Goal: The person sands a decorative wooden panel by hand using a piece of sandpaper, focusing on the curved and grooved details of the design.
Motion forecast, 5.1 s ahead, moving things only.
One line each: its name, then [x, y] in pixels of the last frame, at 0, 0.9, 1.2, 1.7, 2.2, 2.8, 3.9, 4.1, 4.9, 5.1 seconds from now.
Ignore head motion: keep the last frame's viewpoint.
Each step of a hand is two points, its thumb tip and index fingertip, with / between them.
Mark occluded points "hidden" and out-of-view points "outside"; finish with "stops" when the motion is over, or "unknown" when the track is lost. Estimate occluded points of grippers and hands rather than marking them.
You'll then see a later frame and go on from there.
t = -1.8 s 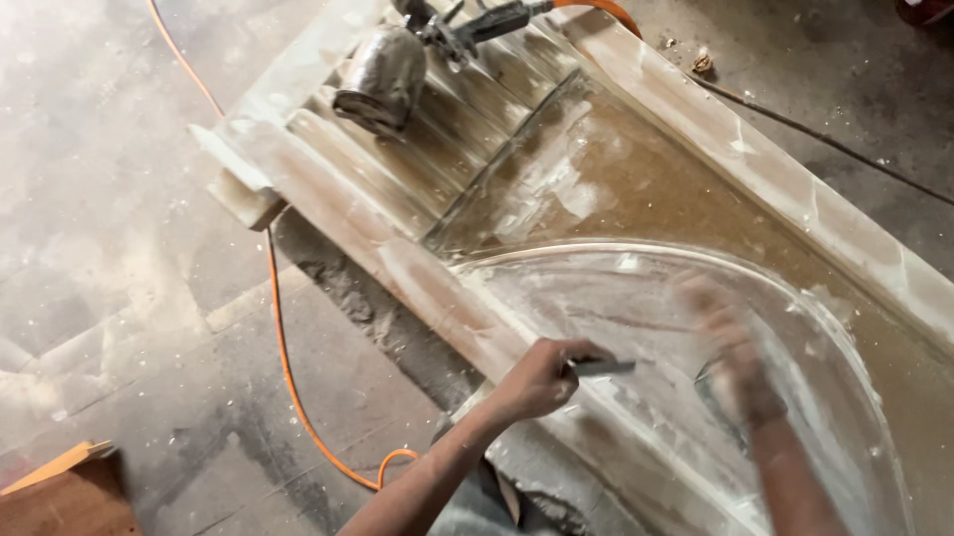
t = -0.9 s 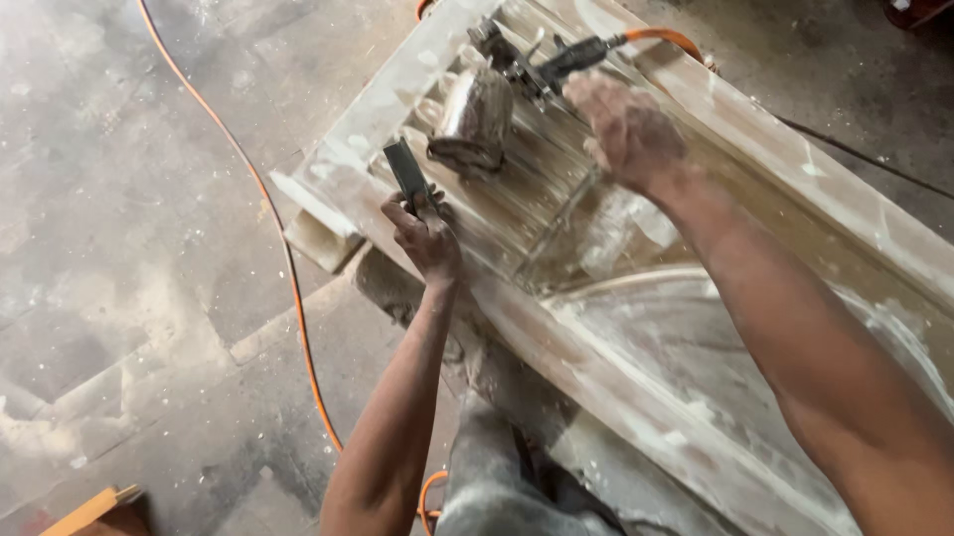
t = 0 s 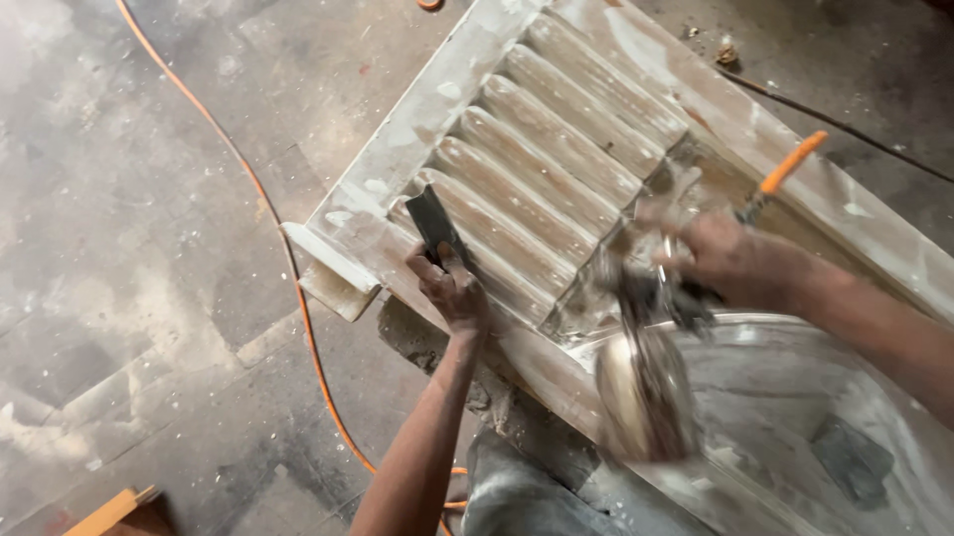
metal spray gun with orange hose: [650, 328] [797, 269] [746, 440] outside outside outside outside outside outside outside
folded dark sandpaper strip: [434, 223] [495, 230] [567, 260] [674, 331] [860, 463] [859, 464] [901, 451] [907, 479] outside outside
stack of grey sandpaper sheets: [851, 459] [851, 459] [851, 459] [851, 459] [868, 463] [828, 436] [856, 434] [863, 454] [876, 513] [884, 523]
left hand: [442, 245]/[436, 244] [486, 252]/[480, 249] [555, 272]/[551, 265] [649, 348]/[650, 336] [852, 479]/[877, 470] [828, 466]/[877, 464] [866, 447]/[886, 448] [877, 469]/[894, 473] outside outside
right hand: [671, 254]/[643, 247] [874, 268]/[836, 227] [786, 394]/[733, 370] [923, 534]/[841, 501] outside outside outside outside outside outside

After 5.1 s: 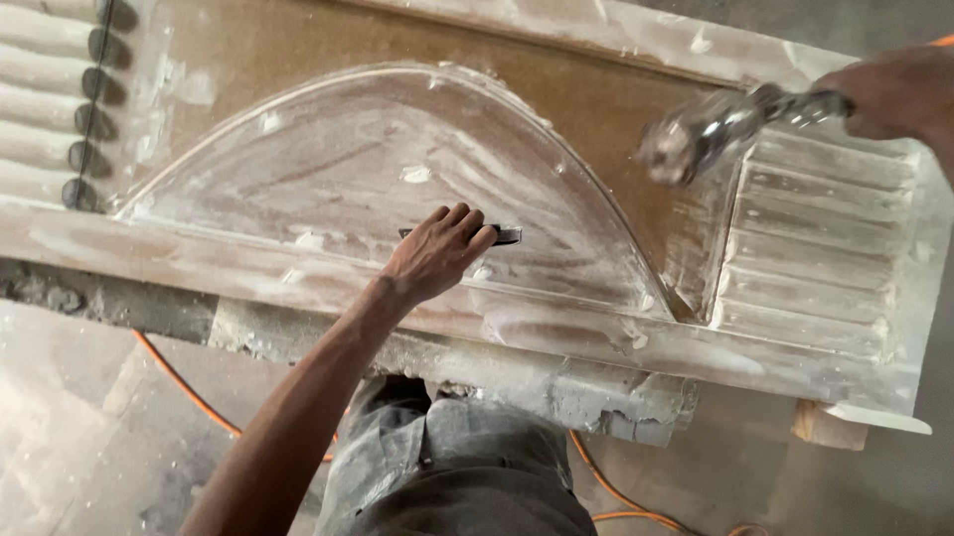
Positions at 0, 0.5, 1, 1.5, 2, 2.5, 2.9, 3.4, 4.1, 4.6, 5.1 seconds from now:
metal spray gun with orange hose: [730, 127] [861, 158] [800, 196] [881, 203] outside outside outside outside outside outside outside
folded dark sandpaper strip: [499, 235] [527, 246] [581, 249] [595, 258] [635, 271] [649, 292] [651, 285] [649, 227] [593, 245] [569, 238] [569, 238]
stack of grey sandpaper sheets: [462, 234] [494, 241] [551, 240] [564, 247] [600, 260] [614, 277] [616, 271] [629, 232] [559, 222] [553, 216] [553, 216]
left hand: [473, 247]/[481, 239] [500, 259]/[509, 250] [551, 260]/[559, 253] [561, 264]/[570, 257] [589, 276]/[608, 266] [608, 294]/[622, 285] [613, 285]/[630, 273] [618, 231]/[649, 220] [606, 260]/[619, 233] [705, 309]/[740, 286] [689, 300]/[734, 285]
right hand: [853, 118]/[824, 102] [944, 136]/[907, 110] [919, 198]/[871, 173] outside/[947, 193] [932, 371]/[926, 359] outside [888, 415]/[885, 409] [904, 375]/[909, 372] [907, 407]/[912, 407] [908, 383]/[914, 374] outside

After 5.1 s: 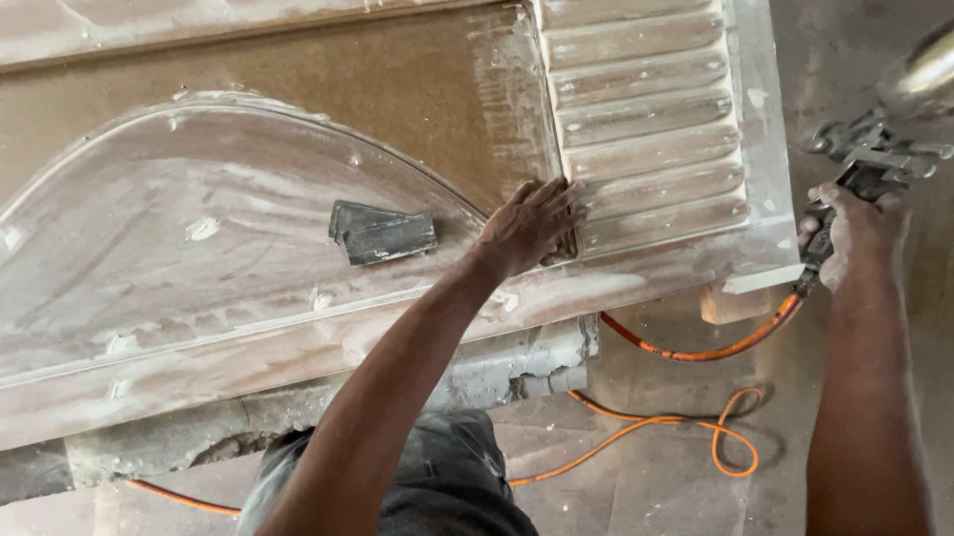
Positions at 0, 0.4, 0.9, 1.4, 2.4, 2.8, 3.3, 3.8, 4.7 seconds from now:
metal spray gun with orange hose: [879, 141] [783, 50] outside outside outside outside [663, 172] [649, 229] [327, 161]
folded dark sandpaper strip: [392, 240] [392, 240] [392, 240] [392, 240] [392, 240] [392, 240] [392, 240] [357, 285] [328, 298]
stack of grey sandpaper sheets: [359, 219] [359, 219] [359, 219] [359, 219] [359, 219] [359, 219] [359, 219] [359, 254] [354, 241]
left hand: [555, 240]/[590, 210] [513, 188]/[531, 147] [505, 177]/[518, 140] [507, 177]/[518, 142] [505, 172]/[518, 138] [498, 169]/[511, 137] [537, 235]/[547, 194] [404, 243]/[417, 215] [357, 312]/[366, 270]
right hand: [824, 189]/[840, 189] [743, 116]/[760, 113] [748, 39]/[759, 42] [747, 39]/[758, 33] [721, 10]/[730, 6] [694, 56]/[697, 60] [670, 265]/[689, 275] [650, 319]/[652, 318] [375, 273]/[364, 250]

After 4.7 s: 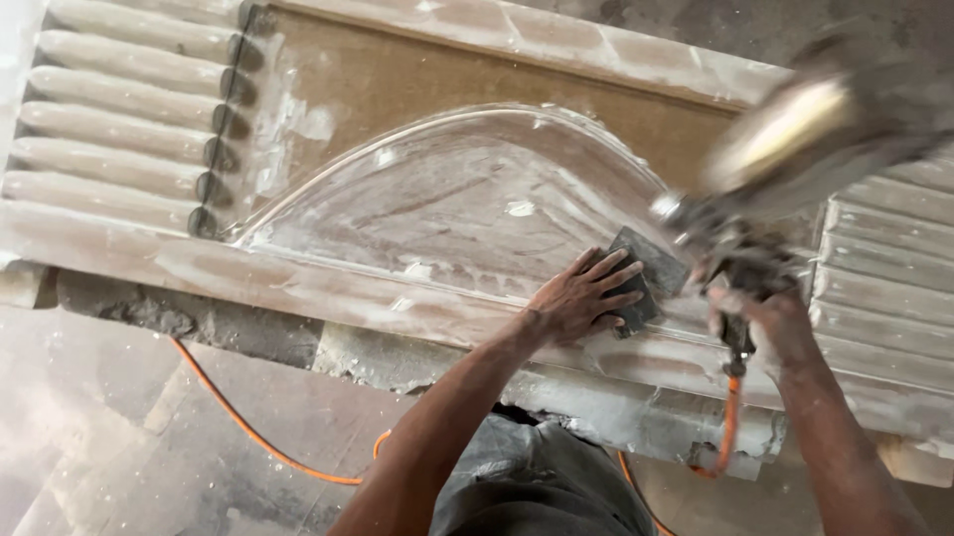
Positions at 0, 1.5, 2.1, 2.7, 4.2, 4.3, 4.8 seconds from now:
metal spray gun with orange hose: [745, 208] [631, 194] [631, 239] stops
folded dark sandpaper strip: [619, 305] [601, 310] [702, 340] [950, 414] outside outside outside
stack of grey sandpaper sheets: [650, 268] [614, 275] [614, 275] [614, 275] hidden hidden hidden
left hand: [625, 326]/[641, 295] [576, 310]/[589, 306] [678, 340]/[685, 320] [924, 418]/[908, 406] outside outside outside
right hand: [710, 304]/[702, 282] [647, 268]/[676, 221] [693, 353]/[726, 326] [943, 419]/[930, 391] outside outside outside

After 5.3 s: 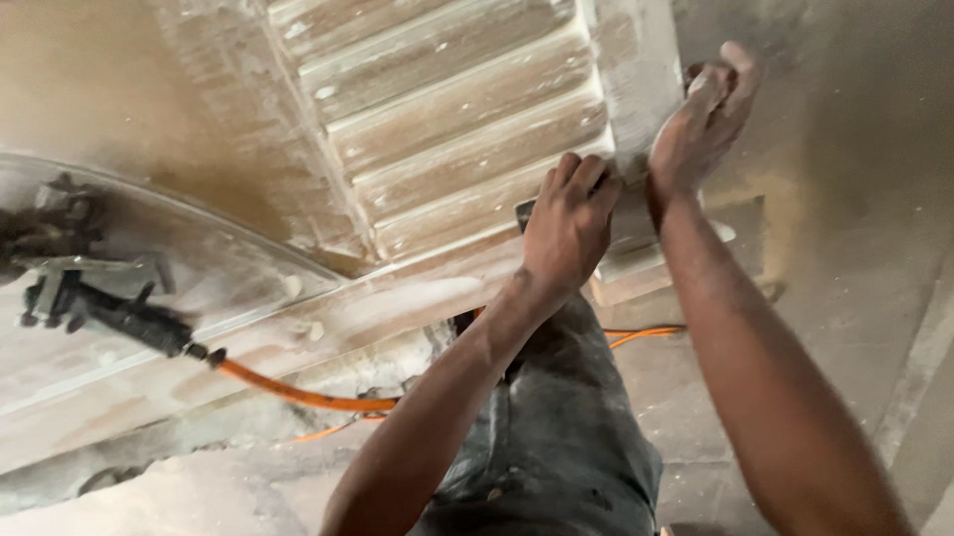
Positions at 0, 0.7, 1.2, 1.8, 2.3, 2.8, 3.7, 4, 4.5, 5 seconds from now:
folded dark sandpaper strip: [531, 213] [501, 178] [498, 165] [509, 154] [525, 172] [514, 184] [525, 155] [509, 154] [495, 150] [455, 137]
left hand: [603, 204]/[619, 185] [571, 164]/[582, 147] [591, 157]/[591, 140] [596, 111]/[594, 102] [593, 116]/[600, 110] [591, 158]/[604, 132] [606, 172]/[612, 163] [586, 173]/[602, 164] [582, 139]/[597, 136] [572, 119]/[572, 135]
right hand: [722, 74]/[725, 54] [702, 79]/[708, 51] [694, 78]/[708, 47] [690, 89]/[705, 44] [680, 79]/[700, 41] [675, 88]/[702, 50] [686, 79]/[712, 43] [695, 75]/[721, 37] [690, 85]/[718, 34] [689, 87]/[724, 36]

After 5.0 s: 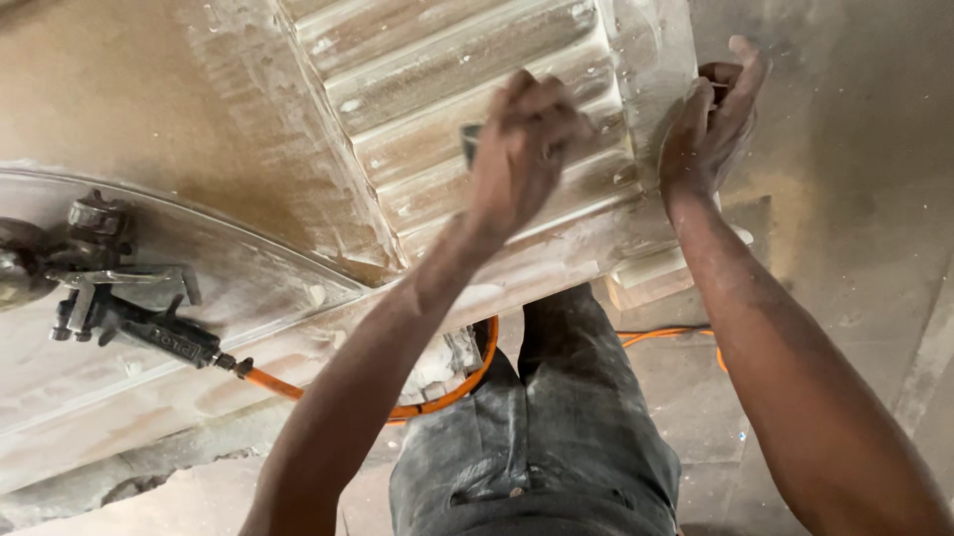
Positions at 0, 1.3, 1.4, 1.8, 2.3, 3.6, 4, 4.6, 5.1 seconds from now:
folded dark sandpaper strip: [477, 144] [523, 133] [527, 124] [531, 133] [497, 134] [510, 142] [523, 118] [533, 104] [475, 99]
left hand: [593, 125]/[593, 141] [615, 106]/[616, 82] [605, 108]/[612, 86] [607, 119]/[612, 104] [586, 90]/[590, 84] [599, 73]/[603, 81] [606, 117]/[618, 106] [619, 111]/[626, 112] [560, 49]/[569, 51]
right hand: [705, 90]/[740, 41] [688, 79]/[709, 44] [698, 79]/[710, 50] [686, 85]/[708, 57] [694, 77]/[709, 47] [690, 85]/[716, 43] [691, 84]/[715, 48] [695, 83]/[728, 39] [691, 70]/[710, 35]

